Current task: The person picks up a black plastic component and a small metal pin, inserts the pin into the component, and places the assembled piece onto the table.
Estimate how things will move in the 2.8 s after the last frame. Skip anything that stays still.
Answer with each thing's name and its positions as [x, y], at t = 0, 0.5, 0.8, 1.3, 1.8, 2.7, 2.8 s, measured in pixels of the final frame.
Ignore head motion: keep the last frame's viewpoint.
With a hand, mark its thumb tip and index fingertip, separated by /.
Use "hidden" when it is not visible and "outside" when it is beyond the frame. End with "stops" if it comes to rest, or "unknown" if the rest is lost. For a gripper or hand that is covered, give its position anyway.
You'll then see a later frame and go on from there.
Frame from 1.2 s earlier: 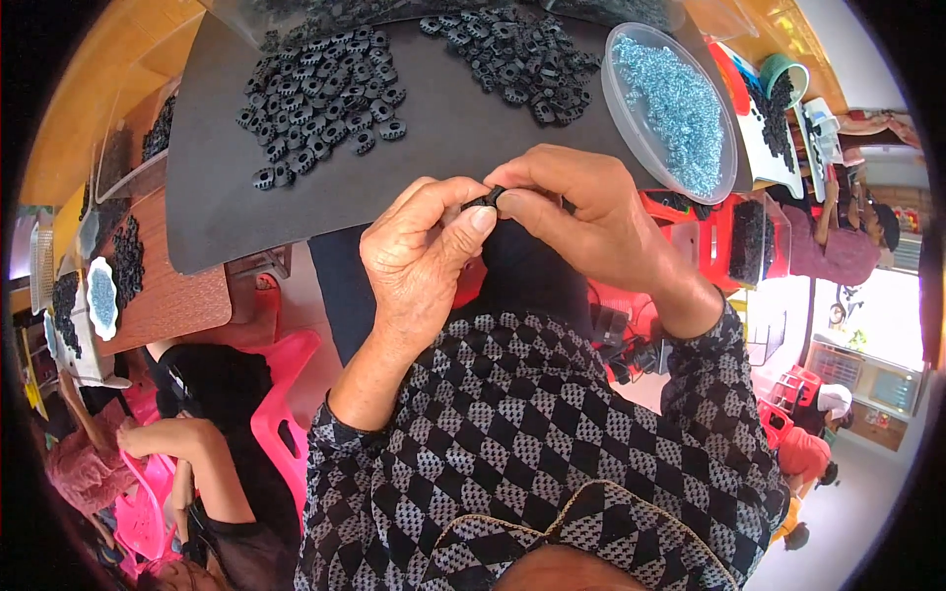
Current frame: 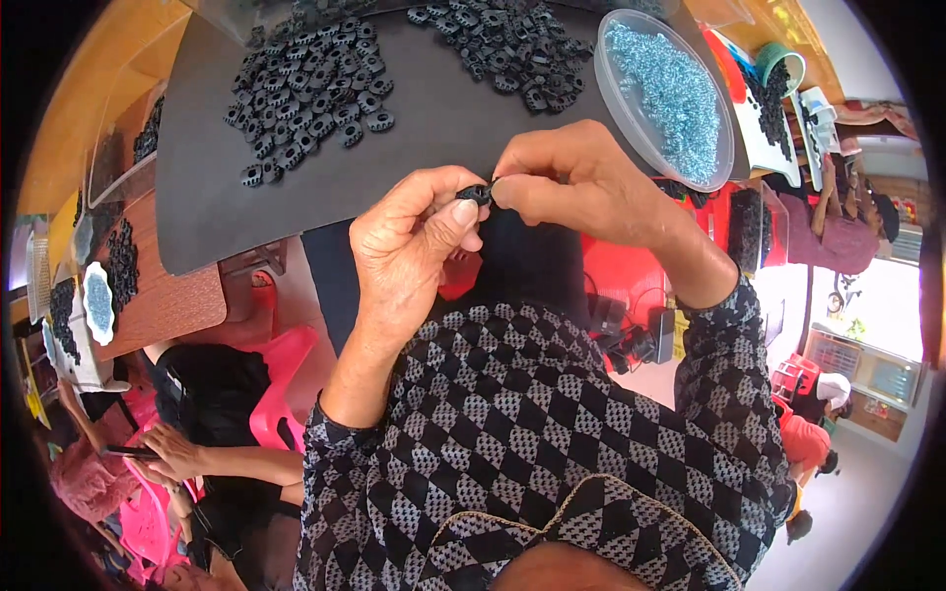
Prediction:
left hand: [472, 203]/[476, 184] [474, 203]/[478, 184] [480, 210]/[482, 191] [480, 214]/[480, 195] [480, 208]/[477, 192] [457, 184]/[463, 171] [455, 180]/[460, 168]
right hand: [508, 192]/[513, 201] [505, 196]/[513, 188] [507, 204]/[528, 199] [498, 232]/[521, 216] [502, 231]/[517, 209] [474, 206]/[466, 154] [473, 204]/[464, 148]

